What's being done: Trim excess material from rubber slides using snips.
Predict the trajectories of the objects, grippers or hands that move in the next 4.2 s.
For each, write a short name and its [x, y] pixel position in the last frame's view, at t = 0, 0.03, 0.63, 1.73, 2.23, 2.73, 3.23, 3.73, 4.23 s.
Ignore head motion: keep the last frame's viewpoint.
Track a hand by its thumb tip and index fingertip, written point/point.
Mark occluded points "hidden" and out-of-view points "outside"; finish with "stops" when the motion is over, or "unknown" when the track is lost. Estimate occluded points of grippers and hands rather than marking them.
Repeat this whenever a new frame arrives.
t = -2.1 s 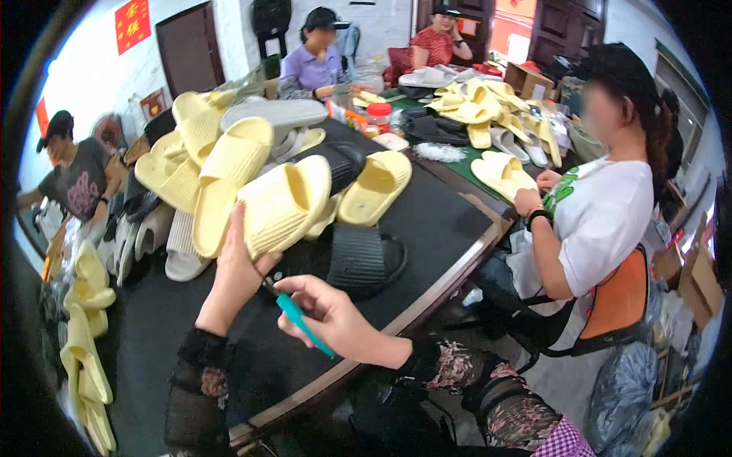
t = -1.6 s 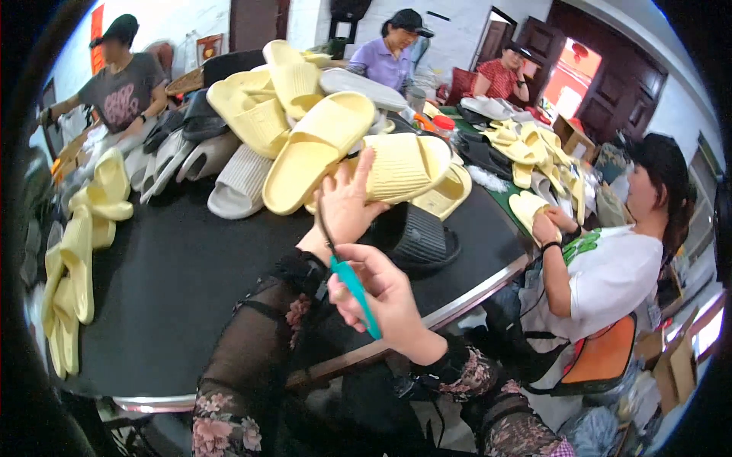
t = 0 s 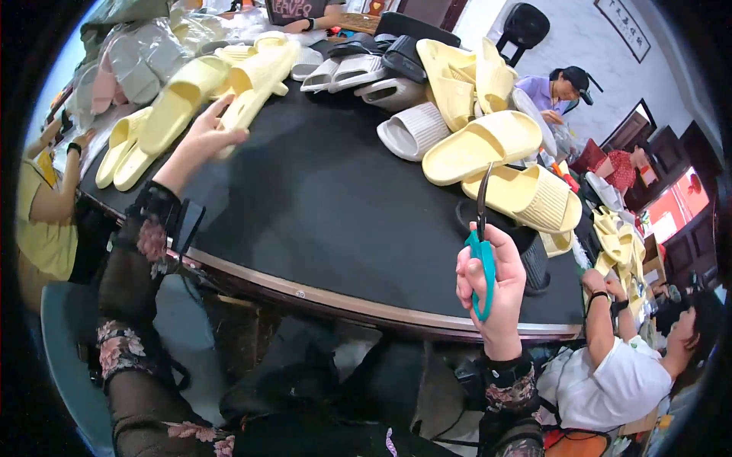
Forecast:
teal-handled snips: hidden hidden [490, 258] [454, 224] [439, 196] [430, 217] [421, 222] stops
pair of yellow slides: [220, 97] [237, 103] [331, 171] [501, 224] [448, 158] [420, 152] [417, 134] [415, 128] [422, 134]
left hand: [251, 135]/[238, 101] [254, 142]/[244, 105] [242, 220]/[275, 167] [409, 202]/[418, 192] [369, 173]/[371, 145] [353, 151]/[348, 130] [360, 149]/[355, 121] [359, 156]/[353, 118] [364, 164]/[363, 123]

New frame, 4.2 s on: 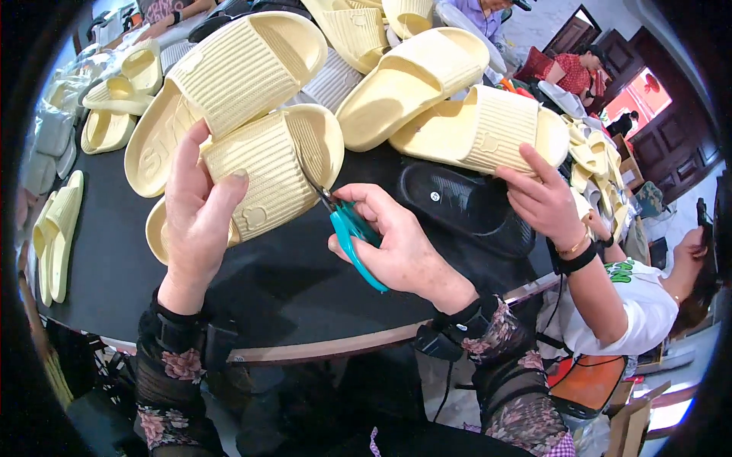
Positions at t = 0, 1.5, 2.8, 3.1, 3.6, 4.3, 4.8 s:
teal-handled snips: [343, 222] [346, 216] [375, 196] [376, 194] [383, 191] [388, 183] [388, 182]
pair of yellow slides: [238, 139] hidden [271, 169] stops
right hand: [329, 244]/[336, 199] [337, 232]/[341, 190] [363, 208]/[377, 172] [366, 206]/[379, 171] [370, 204]/[385, 163] [371, 196]/[387, 159] [375, 194]/[392, 159]

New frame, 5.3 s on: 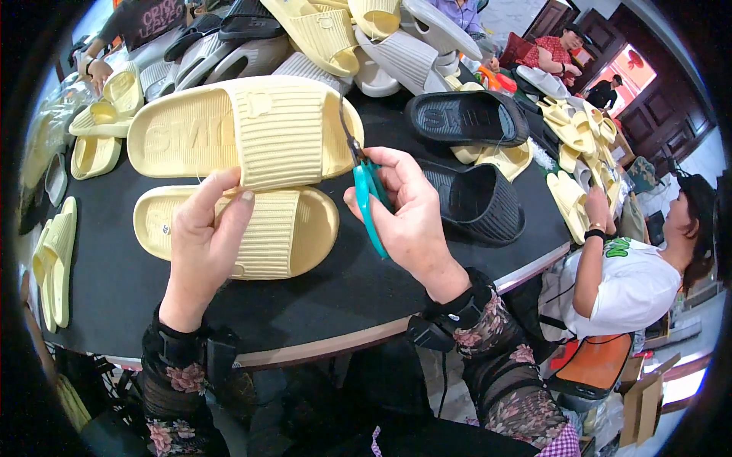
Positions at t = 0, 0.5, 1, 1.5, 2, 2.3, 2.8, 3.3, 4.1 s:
teal-handled snips: [364, 181] [348, 190] [349, 191] [345, 197] [347, 198] [349, 191] [351, 184] [356, 177] [417, 176]
pair of yellow slides: [244, 178] [241, 177] [238, 174] [240, 175] [241, 176] [243, 180] [251, 190] [251, 176] [396, 118]
left hand: [242, 198]/[243, 174] [239, 194]/[241, 168] [234, 185]/[235, 164] [237, 186]/[240, 163] [240, 188]/[241, 166] [243, 189]/[244, 165] [251, 202]/[252, 178] [257, 185]/[256, 158] [224, 148]/[217, 123]
right hand: [351, 192]/[365, 155] [345, 205]/[352, 169] [346, 205]/[351, 169] [345, 210]/[347, 175] [341, 210]/[349, 174] [347, 203]/[350, 172] [346, 191]/[359, 160] [351, 195]/[371, 150] [392, 190]/[419, 146]

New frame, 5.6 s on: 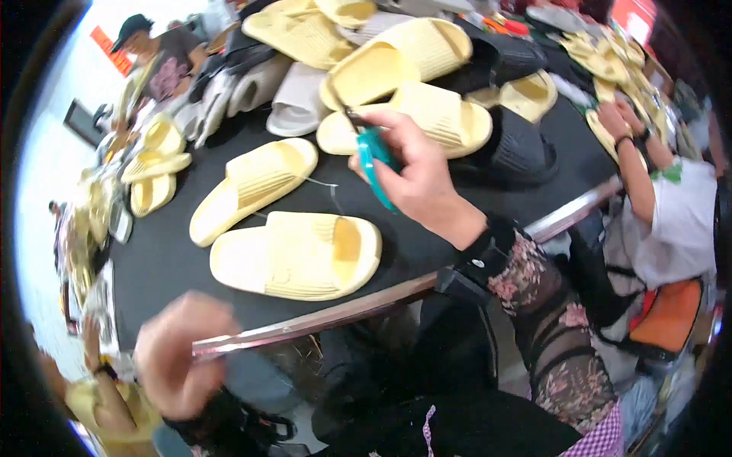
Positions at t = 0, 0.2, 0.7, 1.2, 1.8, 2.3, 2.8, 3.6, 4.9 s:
teal-handled snips: [369, 149] [352, 150] [348, 146] [345, 142] [348, 143] [351, 143] [346, 156] [354, 162] [337, 140]
pair of yellow slides: [277, 225] [277, 225] [277, 225] [277, 225] [277, 225] [277, 225] [277, 225] [280, 227] [242, 182]
left hand: [213, 361]/[224, 334] [234, 380]/[244, 361] [255, 364]/[271, 350] [254, 361]/[271, 350] [242, 352]/[265, 346] [231, 346]/[258, 340] [169, 274]/[187, 261] [259, 210]/[268, 212] [236, 180]/[231, 154]
right hand: [360, 159]/[366, 123] [346, 164]/[352, 129] [344, 164]/[356, 127] [340, 164]/[352, 127] [341, 163]/[355, 125] [345, 162]/[358, 126] [342, 165]/[342, 128] [351, 173]/[352, 139] [319, 163]/[320, 118]

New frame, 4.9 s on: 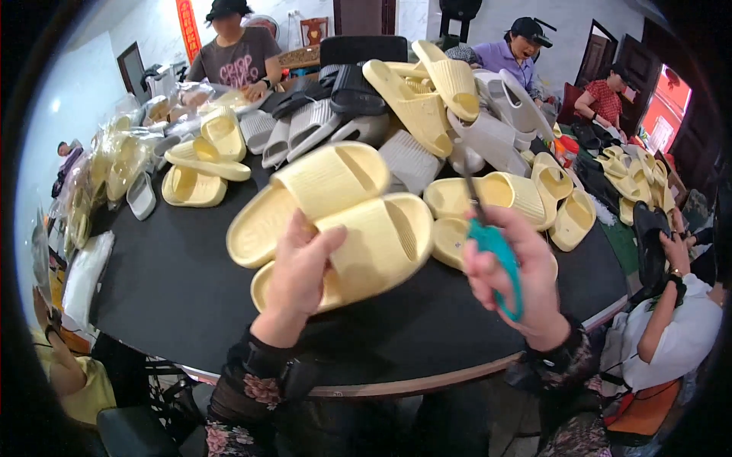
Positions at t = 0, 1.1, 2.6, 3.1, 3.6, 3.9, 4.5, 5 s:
teal-handled snips: [489, 244] [408, 275] [413, 273] [412, 274] [413, 272] [414, 269] stops
pair of yellow slides: [329, 228] [300, 214] [315, 215] [315, 214] [314, 215] [313, 214] [318, 220] [327, 221]
left hand: [340, 230]/[332, 195] [296, 222]/[281, 190] [315, 236]/[292, 193] [315, 238]/[293, 194] [315, 238]/[292, 196] [314, 241]/[290, 194] [302, 227]/[307, 205] [309, 236]/[319, 221]
right hand: [474, 262]/[470, 214] [406, 289]/[403, 256] [410, 287]/[412, 253] [408, 288]/[411, 252] [410, 287]/[413, 253] [410, 285]/[413, 250] [410, 282]/[417, 245] [411, 283]/[418, 244]

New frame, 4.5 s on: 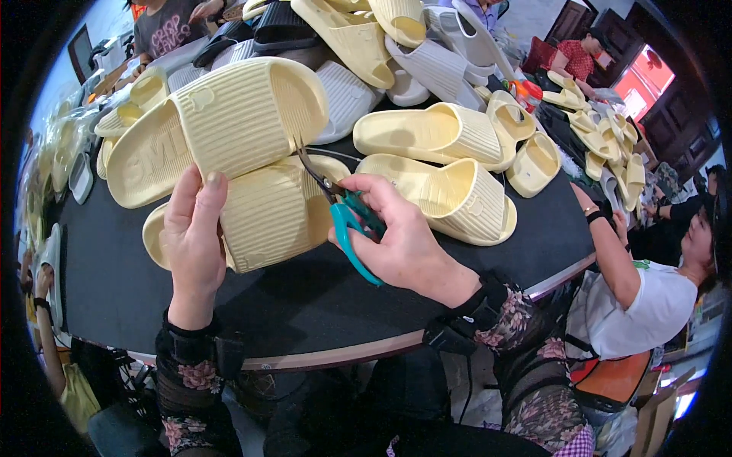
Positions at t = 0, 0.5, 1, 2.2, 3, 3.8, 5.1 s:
teal-handled snips: [344, 215] [346, 214] [351, 210] [368, 198] [370, 194] [374, 188] [381, 203]
pair of yellow slides: [233, 167] [241, 168] [250, 171] [257, 170] [256, 169] [255, 167] [263, 200]
left hand: [206, 178]/[216, 152] [212, 186]/[227, 167] [220, 193]/[235, 169] [239, 211]/[246, 184] [243, 213]/[247, 186] [249, 222]/[251, 190] [267, 195]/[260, 168]
right hand: [338, 233]/[346, 188] [338, 234]/[346, 186] [339, 231]/[350, 183] [348, 222]/[364, 164] [351, 217]/[367, 163] [358, 207]/[375, 159] [360, 216]/[375, 167]

